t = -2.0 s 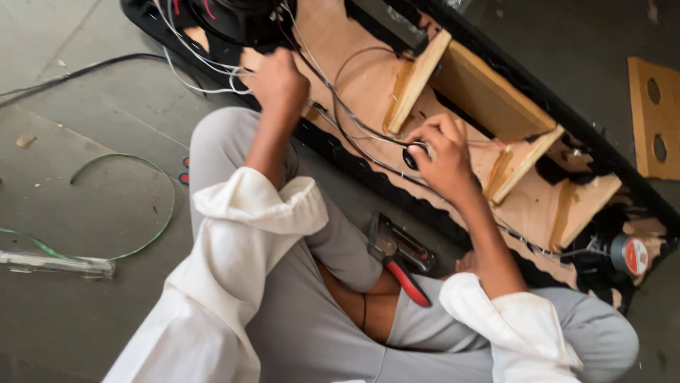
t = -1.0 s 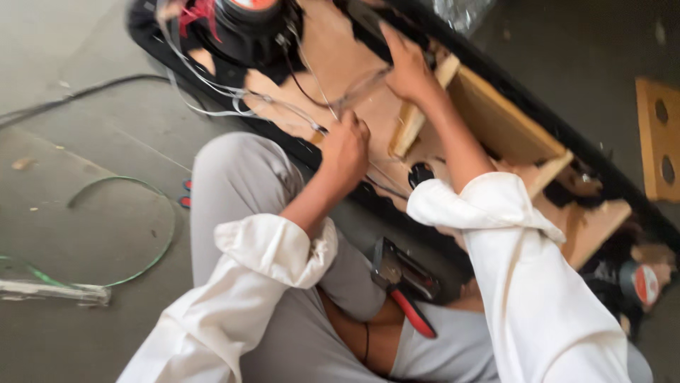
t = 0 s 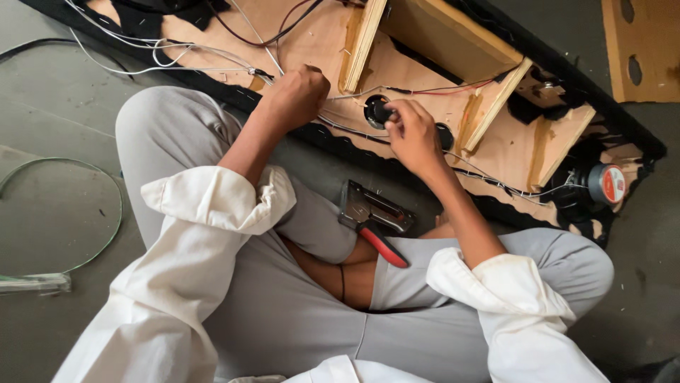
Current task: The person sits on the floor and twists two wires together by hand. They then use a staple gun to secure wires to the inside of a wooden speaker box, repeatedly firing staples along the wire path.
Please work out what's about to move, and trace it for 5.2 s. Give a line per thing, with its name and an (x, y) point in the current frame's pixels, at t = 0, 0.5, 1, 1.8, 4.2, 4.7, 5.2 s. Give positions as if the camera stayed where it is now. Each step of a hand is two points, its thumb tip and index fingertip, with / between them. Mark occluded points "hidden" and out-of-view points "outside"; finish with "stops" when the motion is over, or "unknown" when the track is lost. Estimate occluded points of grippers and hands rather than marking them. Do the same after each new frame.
red-handled staple gun: (372, 218) (374, 217) (369, 214) (410, 125) (372, 106) (378, 120) (434, 127)
black and red wire: (278, 37) (278, 37) (278, 37) (278, 37) (254, 45) (279, 31) outside
thin white wire: (345, 126) (331, 121) (336, 121) (339, 124) (305, 95) stops
left hand: (316, 96)/(315, 97) (300, 86)/(302, 87) (316, 96)/(313, 98) (319, 99)/(318, 94) outside (266, 36)/(255, 18) outside
right hand: (390, 124)/(389, 107) (374, 247)/(388, 206) (374, 244)/(380, 202) (421, 156)/(404, 130) (366, 129)/(381, 121) (371, 147)/(378, 131) (421, 155)/(432, 145)

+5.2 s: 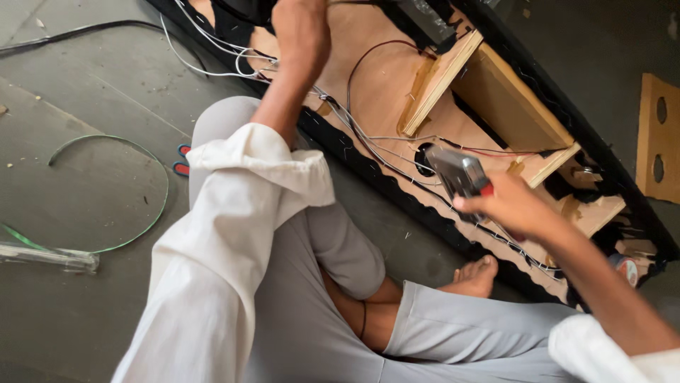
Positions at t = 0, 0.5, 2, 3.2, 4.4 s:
red-handled staple gun: (465, 183) (492, 270) (438, 270) (425, 283) (384, 271)
black and red wire: (335, 3) (341, 20) (344, 46) (344, 39) (321, 41)
thin white wire: (359, 133) (355, 125) (371, 152) (371, 152) (340, 124)
left hand: (317, 10)/(321, 2) (323, 95)/(329, 95) (321, 92)/(323, 77) outside outside
right hand: (460, 205)/(469, 199) (480, 284)/(479, 272) (430, 290)/(438, 251) (417, 304)/(426, 265) (381, 96)/(374, 78)

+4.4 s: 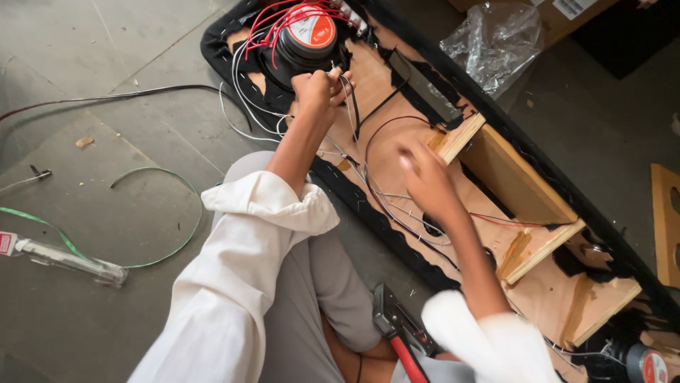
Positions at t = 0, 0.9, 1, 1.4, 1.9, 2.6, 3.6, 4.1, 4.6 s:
red-handled staple gun: (399, 330) (399, 330) (399, 330) (399, 330) (406, 326) (441, 249) (394, 173) (400, 171) (397, 166)
black and red wire: (356, 112) (345, 128) (346, 131) (353, 141) (366, 157) (372, 164) (369, 147) (364, 154) (361, 150)
thin white wire: (367, 181) (352, 156) (353, 158) (369, 181) (380, 187) (381, 189) (368, 174) (376, 177) (374, 178)
left hand: (331, 75)/(334, 72) (337, 79)/(304, 76) (338, 80)/(305, 77) (336, 75)/(282, 76) (357, 127)/(364, 123) (358, 142)/(358, 143) (354, 125)/(346, 118) (351, 126)/(349, 119) (348, 125)/(347, 118)
right hand: (405, 161)/(401, 145) (368, 165)/(354, 147) (367, 165)/(356, 147) (396, 189)/(399, 162) (399, 356)/(419, 315) (434, 267)/(432, 252) (390, 182)/(394, 179) (393, 180)/(398, 178) (396, 171)/(391, 169)

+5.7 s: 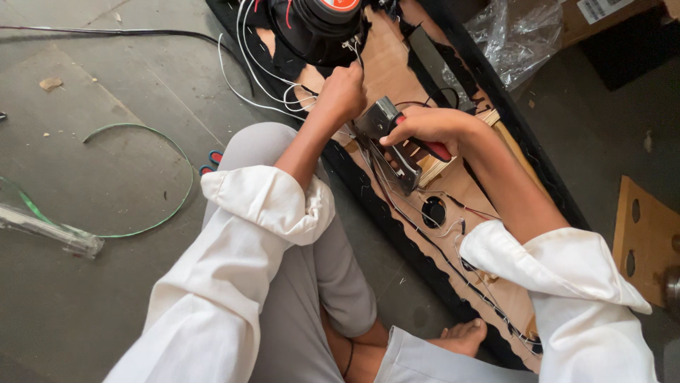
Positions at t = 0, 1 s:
black and red wire: (356, 126) (355, 105)
left hand: (359, 89)/(356, 79) (364, 52)/(365, 75)

